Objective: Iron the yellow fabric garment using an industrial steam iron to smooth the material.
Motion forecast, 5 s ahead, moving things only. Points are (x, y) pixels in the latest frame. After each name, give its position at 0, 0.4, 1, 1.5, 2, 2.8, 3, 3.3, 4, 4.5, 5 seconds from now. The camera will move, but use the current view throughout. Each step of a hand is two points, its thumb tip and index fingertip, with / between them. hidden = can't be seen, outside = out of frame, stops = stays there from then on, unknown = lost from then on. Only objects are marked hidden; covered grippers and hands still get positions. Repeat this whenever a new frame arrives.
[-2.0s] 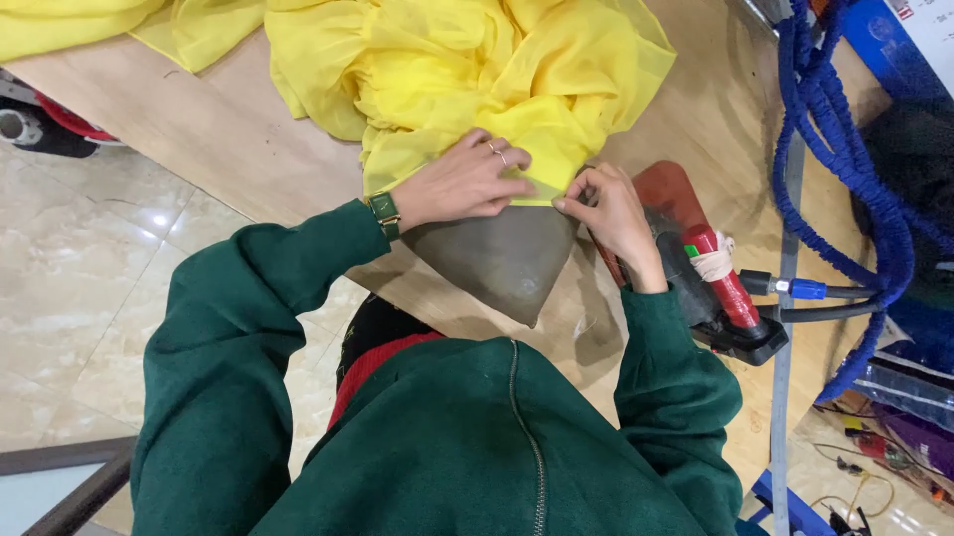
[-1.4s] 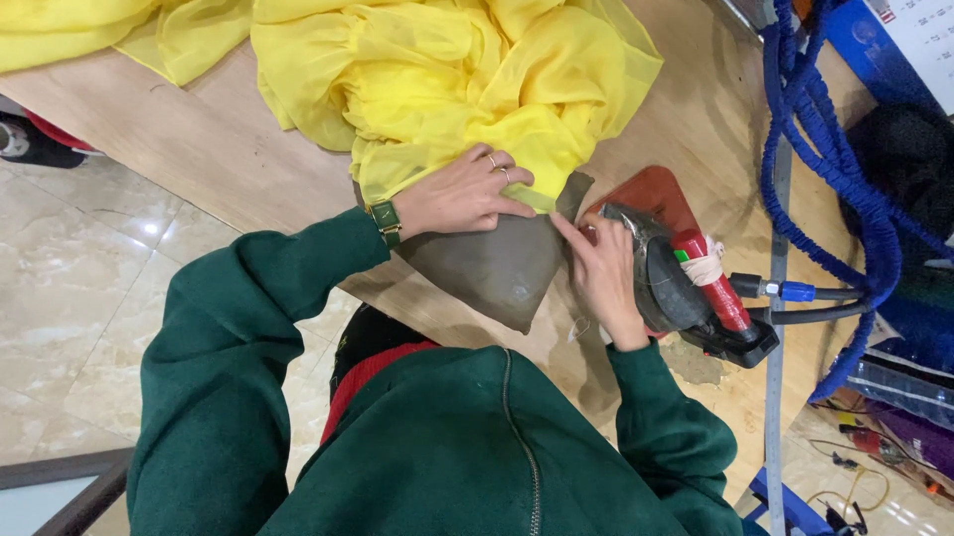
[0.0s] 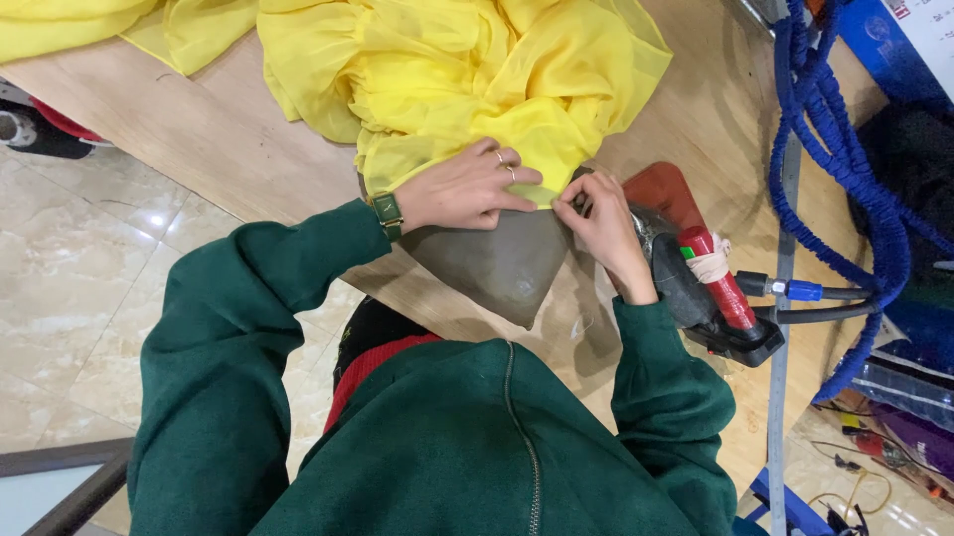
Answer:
steam iron with red handle: (701, 280) (701, 280) (672, 277) (623, 275) (609, 271) (581, 267) (582, 266) (588, 266) (591, 268) (610, 270) (638, 274)
left hand: (496, 207)/(533, 206) (503, 215)/(532, 209) (507, 219)/(535, 212) (505, 219)/(537, 213) (487, 209)/(518, 193) (467, 197)/(500, 179) (462, 195)/(483, 185) (455, 205)/(456, 198) (462, 204)/(450, 197) (472, 193)/(453, 190) (464, 191)/(446, 191)
right hand: (552, 204)/(566, 202) (561, 204)/(572, 199) (668, 264)/(690, 222) (623, 262)/(639, 227) (614, 259)/(629, 220) (583, 259)/(599, 227) (583, 259)/(598, 227) (591, 259)/(606, 224) (593, 259)/(608, 229) (616, 256)/(631, 225) (644, 258)/(658, 233)

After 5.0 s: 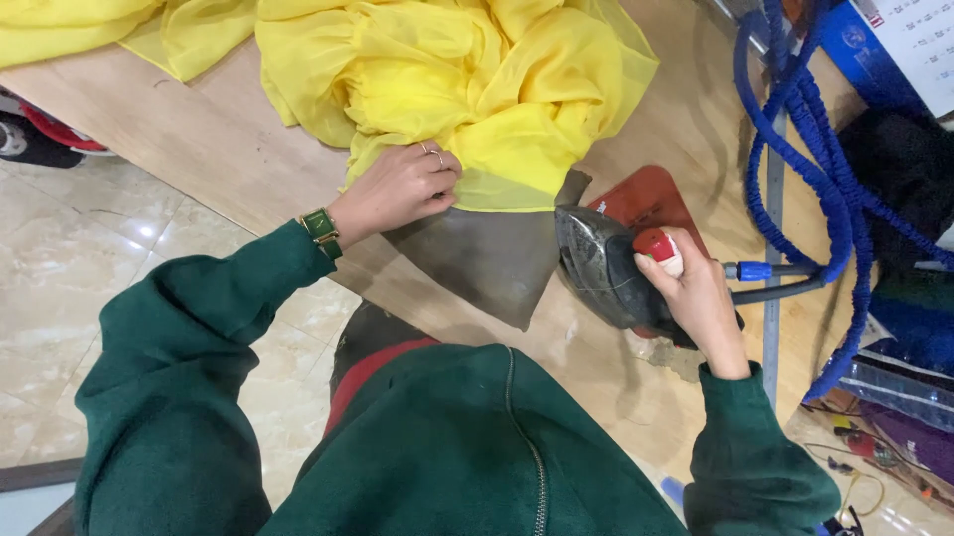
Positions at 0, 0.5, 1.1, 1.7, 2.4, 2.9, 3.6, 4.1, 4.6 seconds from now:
steam iron with red handle: (629, 272) (653, 264) (657, 273) stops
left hand: (457, 194)/(439, 194) (457, 197)/(443, 194) (451, 194)/(449, 185) (459, 196)/(458, 184) (453, 211)/(453, 201) (460, 197)/(449, 193) (452, 195)/(444, 198) stops
right hand: (635, 258)/(648, 232) (672, 237)/(697, 228) (460, 214)/(463, 209) (465, 207)/(468, 210) (472, 204)/(470, 202) (472, 202)/(469, 200) (543, 242)/(547, 211) (536, 220)/(542, 210) (540, 221)/(550, 221)

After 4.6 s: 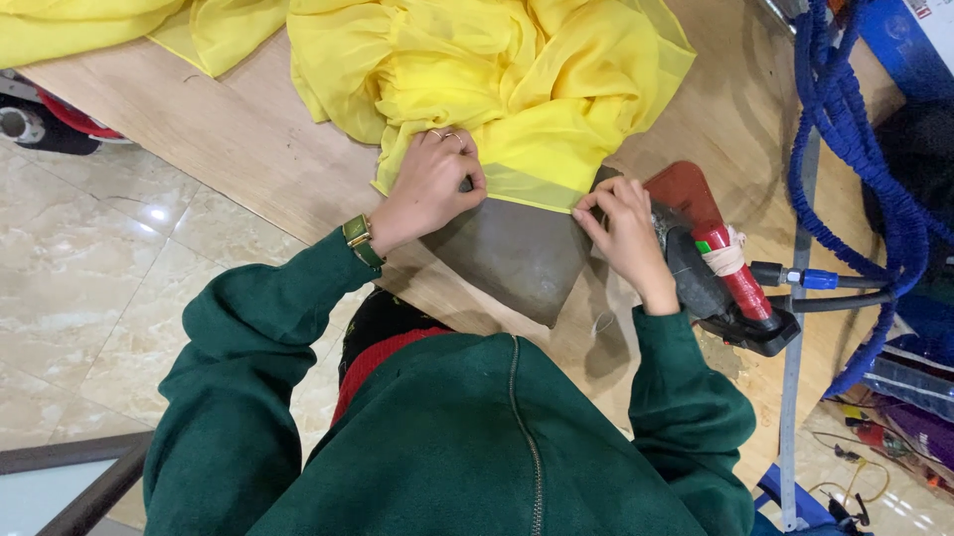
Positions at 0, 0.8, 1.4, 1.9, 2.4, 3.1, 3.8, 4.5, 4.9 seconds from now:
left hand: (481, 191)/(472, 196) (477, 194)/(464, 183) (482, 200)/(512, 214) stops
right hand: (574, 215)/(584, 215) (573, 216)/(589, 208) (573, 217)/(590, 208) (568, 219)/(582, 209) (531, 220)/(537, 206) (543, 219)/(554, 214) (557, 219)/(565, 214) (605, 222)/(605, 213) (714, 243)/(751, 242)

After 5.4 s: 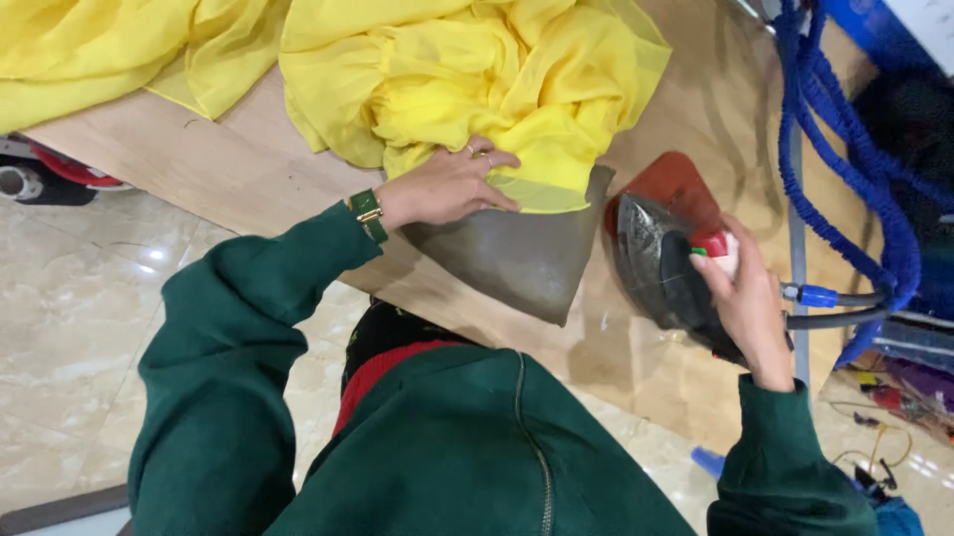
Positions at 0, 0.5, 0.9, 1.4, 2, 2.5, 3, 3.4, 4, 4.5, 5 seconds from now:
steam iron with red handle: (680, 268) (588, 273) (579, 269) (565, 271) (541, 265) (535, 264) (549, 270) (561, 273) (671, 287) (702, 269) (723, 280)
left hand: (491, 206)/(516, 211) (486, 205)/(513, 214) (486, 205)/(514, 211) (477, 205)/(517, 185) (475, 202)/(518, 174) (478, 195)/(522, 164) (487, 205)/(522, 156) (477, 197)/(517, 152) (484, 198)/(517, 160) (537, 221)/(535, 216) (535, 216)/(534, 212)
right hand: (698, 259)/(719, 215) (593, 283)/(621, 237) (584, 272)/(610, 232) (573, 276)/(595, 236) (552, 268)/(574, 240) (543, 262)/(571, 243) (557, 265)/(586, 246) (571, 270)/(598, 249) (690, 268)/(710, 254) (686, 232)/(730, 204) (552, 219)/(554, 209)

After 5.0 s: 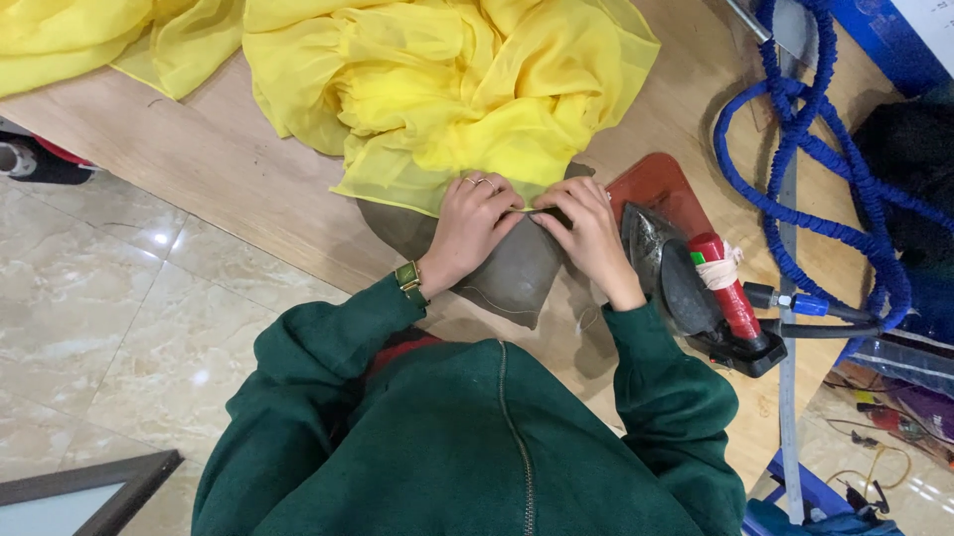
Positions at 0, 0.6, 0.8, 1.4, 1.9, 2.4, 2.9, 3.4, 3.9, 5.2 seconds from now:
left hand: (519, 213)/(517, 209) (516, 209)/(511, 211) (510, 206)/(514, 204) (501, 215)/(523, 213) (500, 219)/(519, 209) (509, 257)/(510, 217) (512, 260)/(511, 213) (522, 261)/(520, 210) (522, 258)/(520, 211) (530, 251)/(522, 216)
right hand: (534, 216)/(536, 207) (535, 210)/(541, 208) (534, 211)/(540, 206) (559, 209)/(562, 199) (535, 212)/(541, 206) (538, 215)/(543, 209) (537, 214)/(544, 209) (570, 207)/(567, 195) (555, 215)/(565, 203) (553, 208)/(572, 194)

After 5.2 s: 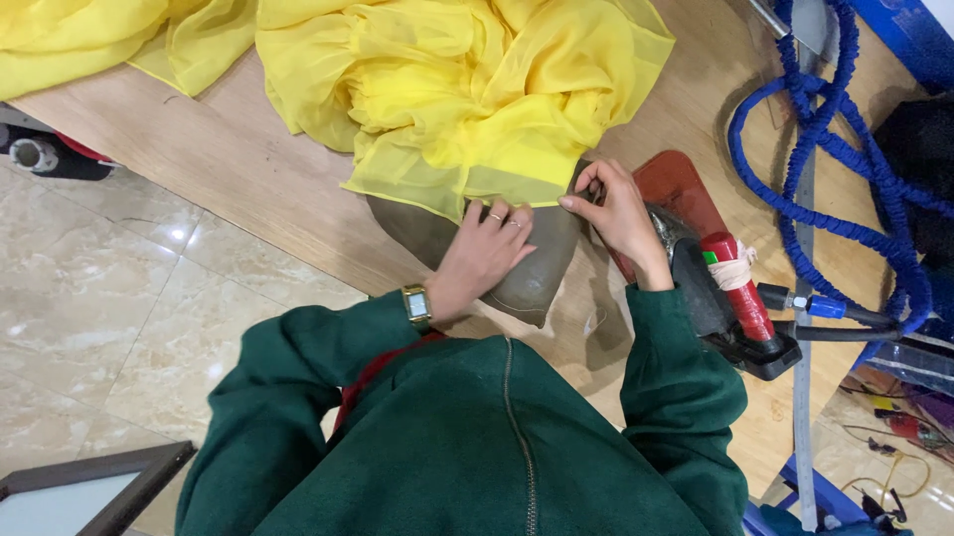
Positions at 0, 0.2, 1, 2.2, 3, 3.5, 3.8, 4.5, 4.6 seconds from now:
steam iron with red handle: (713, 287) (713, 287) (688, 281) (632, 261) (627, 266) (603, 265) (592, 266) (629, 271) (630, 270)
left hand: (536, 246)/(527, 211) (550, 254)/(548, 209) (550, 251)/(547, 203) (548, 254)/(545, 213) (498, 257)/(486, 219) (476, 260)/(467, 221) (474, 259)/(465, 221) (469, 259)/(454, 218) (469, 257)/(455, 216)
right hand: (559, 204)/(579, 190) (559, 203)/(580, 191) (700, 275)/(724, 244) (638, 258)/(667, 238) (634, 260)/(662, 243) (612, 264)/(640, 244) (600, 266)/(634, 249) (637, 265)/(668, 251) (639, 263)/(668, 249)

